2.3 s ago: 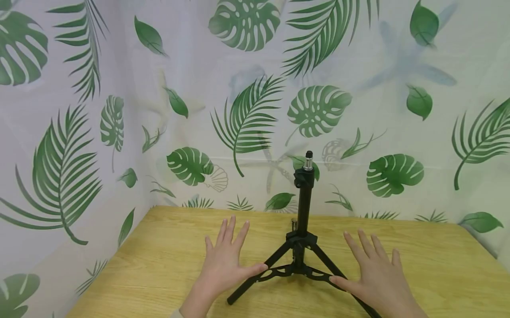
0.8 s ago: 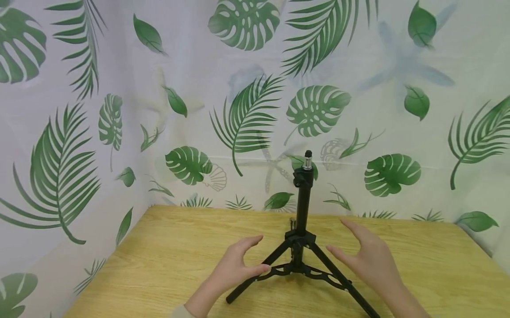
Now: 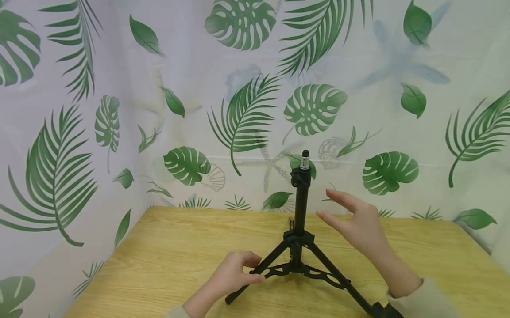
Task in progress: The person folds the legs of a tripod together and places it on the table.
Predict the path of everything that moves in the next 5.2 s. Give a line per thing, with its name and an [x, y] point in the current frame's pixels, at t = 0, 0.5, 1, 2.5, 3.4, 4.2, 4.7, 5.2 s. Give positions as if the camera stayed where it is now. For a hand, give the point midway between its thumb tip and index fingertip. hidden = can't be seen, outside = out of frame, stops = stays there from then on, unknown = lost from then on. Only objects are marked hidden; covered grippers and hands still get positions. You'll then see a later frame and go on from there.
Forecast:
left hand: [272, 259] [266, 267] [263, 268] [266, 267] [269, 267] [272, 263] [274, 260] [276, 258]
right hand: [324, 197] [319, 175] [309, 163] [304, 165] [305, 173] stops

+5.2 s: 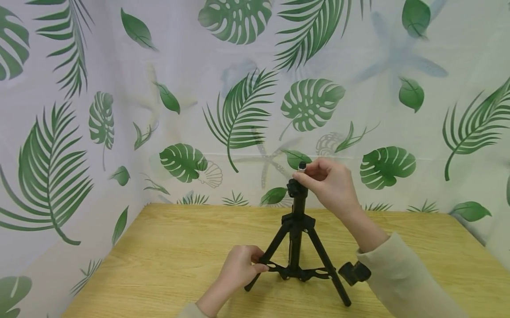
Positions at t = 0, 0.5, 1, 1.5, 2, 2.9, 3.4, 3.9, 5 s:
left hand: [274, 255] [276, 254] [280, 251] [283, 249] [285, 247] [290, 244] [291, 243] [295, 242] [296, 243]

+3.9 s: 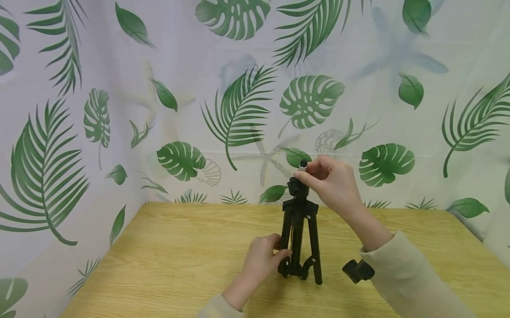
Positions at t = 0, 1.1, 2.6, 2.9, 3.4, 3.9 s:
right hand: [304, 174] [310, 171] [315, 244] [316, 247] [315, 246] [313, 243]

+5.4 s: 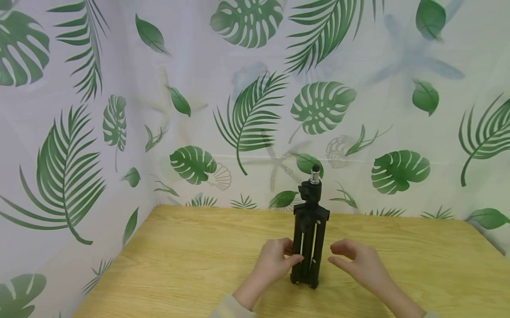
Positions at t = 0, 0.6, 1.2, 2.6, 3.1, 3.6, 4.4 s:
right hand: [330, 245] [329, 240] [323, 237] [323, 246] [323, 248] [320, 246] [316, 245]

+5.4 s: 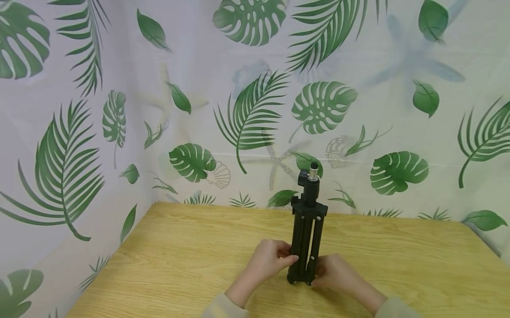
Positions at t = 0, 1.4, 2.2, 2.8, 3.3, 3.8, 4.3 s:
black folding tripod: [307, 230] [307, 231] [303, 230] [293, 228] [299, 246] [299, 262] [297, 264]
left hand: [302, 246] [315, 181] [310, 176] [262, 187] [251, 223] [248, 247] [247, 250]
right hand: [313, 268] [313, 269] [314, 266] [336, 251] [354, 249] [352, 255] [350, 256]

